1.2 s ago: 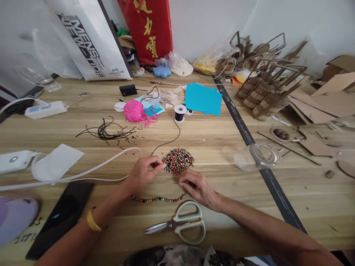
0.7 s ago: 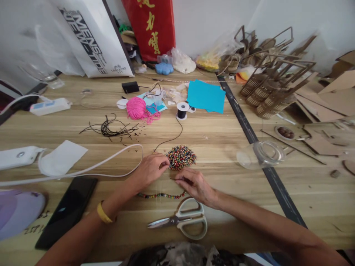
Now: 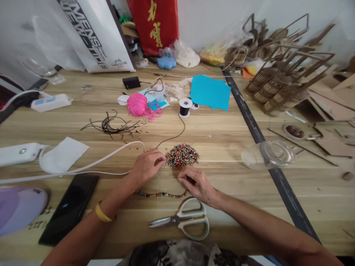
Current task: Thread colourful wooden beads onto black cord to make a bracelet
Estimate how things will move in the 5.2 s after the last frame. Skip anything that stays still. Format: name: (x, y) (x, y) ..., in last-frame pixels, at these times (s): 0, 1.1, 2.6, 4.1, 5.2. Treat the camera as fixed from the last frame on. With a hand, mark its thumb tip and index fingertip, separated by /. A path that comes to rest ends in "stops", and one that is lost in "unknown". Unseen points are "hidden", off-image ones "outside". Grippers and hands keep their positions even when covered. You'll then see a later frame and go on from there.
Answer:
small wooden bead: hidden (167, 158) (178, 176) (179, 178) (178, 179)
left hand: (163, 161)/(164, 162) (166, 159)/(168, 160) (178, 181)/(177, 176) (179, 181)/(176, 177) (177, 180)/(175, 181)

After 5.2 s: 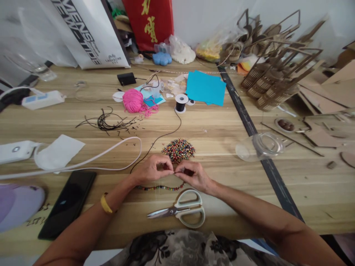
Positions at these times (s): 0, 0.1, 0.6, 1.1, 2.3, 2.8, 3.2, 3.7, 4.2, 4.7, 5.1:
small wooden bead: hidden hidden hidden hidden (168, 159) (174, 166) stops
left hand: (174, 173)/(171, 174) (172, 171)/(171, 173) (163, 154)/(163, 156) (163, 159)/(164, 159) (168, 160)/(168, 159) (173, 169)/(173, 167) (173, 170)/(174, 168) stops

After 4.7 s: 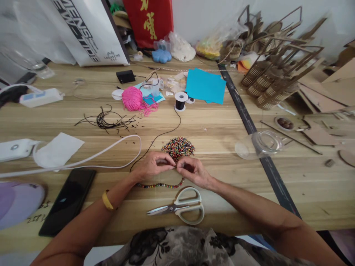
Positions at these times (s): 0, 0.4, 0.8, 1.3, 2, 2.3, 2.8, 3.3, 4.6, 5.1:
left hand: (174, 168)/(175, 167) (173, 169)/(175, 167) (174, 172)/(174, 168) (175, 170)/(173, 171) (173, 171)/(171, 172) (166, 155)/(164, 156) (162, 154)/(163, 155) (163, 155)/(164, 156) (164, 156)/(166, 158) (166, 157)/(167, 159)

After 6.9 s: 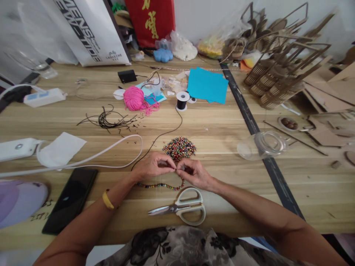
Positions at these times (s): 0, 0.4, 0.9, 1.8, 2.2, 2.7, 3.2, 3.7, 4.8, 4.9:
small wooden bead: hidden hidden hidden hidden hidden (171, 158) (173, 163) (174, 166) (175, 169) (175, 169)
left hand: (174, 171)/(175, 171) (176, 174)/(174, 172) (176, 173)/(174, 174) (169, 160)/(170, 162) (171, 161)/(172, 161) (170, 159)/(171, 160) (172, 167)/(172, 165) (173, 169)/(173, 166) (175, 172)/(174, 169) (175, 172)/(174, 168)

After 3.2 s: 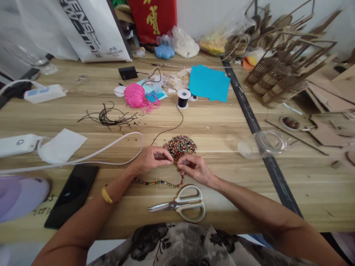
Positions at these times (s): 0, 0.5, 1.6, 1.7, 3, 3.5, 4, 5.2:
black cord strung with colourful beads: (162, 182) (163, 182) (163, 182) (163, 182) (164, 182) (161, 182) (160, 182) (174, 184)
small wooden bead: (173, 161) (174, 164) (176, 167) (176, 167) (178, 167) hidden hidden hidden
left hand: (173, 164)/(172, 163) (174, 166)/(173, 164) (175, 169)/(175, 166) (175, 169)/(174, 166) (178, 166)/(176, 167) (139, 168)/(134, 173) (132, 172)/(131, 175) (181, 162)/(180, 165)

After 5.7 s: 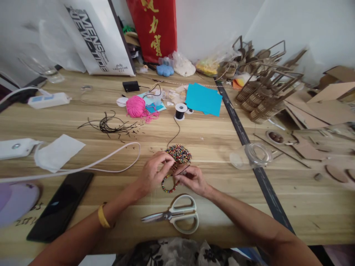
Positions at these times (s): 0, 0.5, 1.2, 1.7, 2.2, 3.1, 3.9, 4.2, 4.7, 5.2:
left hand: (172, 161)/(174, 165) (173, 168)/(174, 170) (177, 178)/(174, 176) (177, 178)/(174, 178) (174, 173)/(171, 175) (175, 174)/(171, 175) (176, 175)/(172, 176) (173, 170)/(169, 172) (177, 177)/(173, 178) (176, 179)/(174, 174)
right hand: (176, 179)/(175, 179) (176, 182)/(174, 183) (179, 177)/(175, 175) (179, 177)/(174, 175) (177, 176)/(175, 168) (178, 177)/(178, 175) (179, 175)/(179, 173) (176, 179)/(177, 176) (177, 175)/(176, 173) (177, 174)/(176, 173)

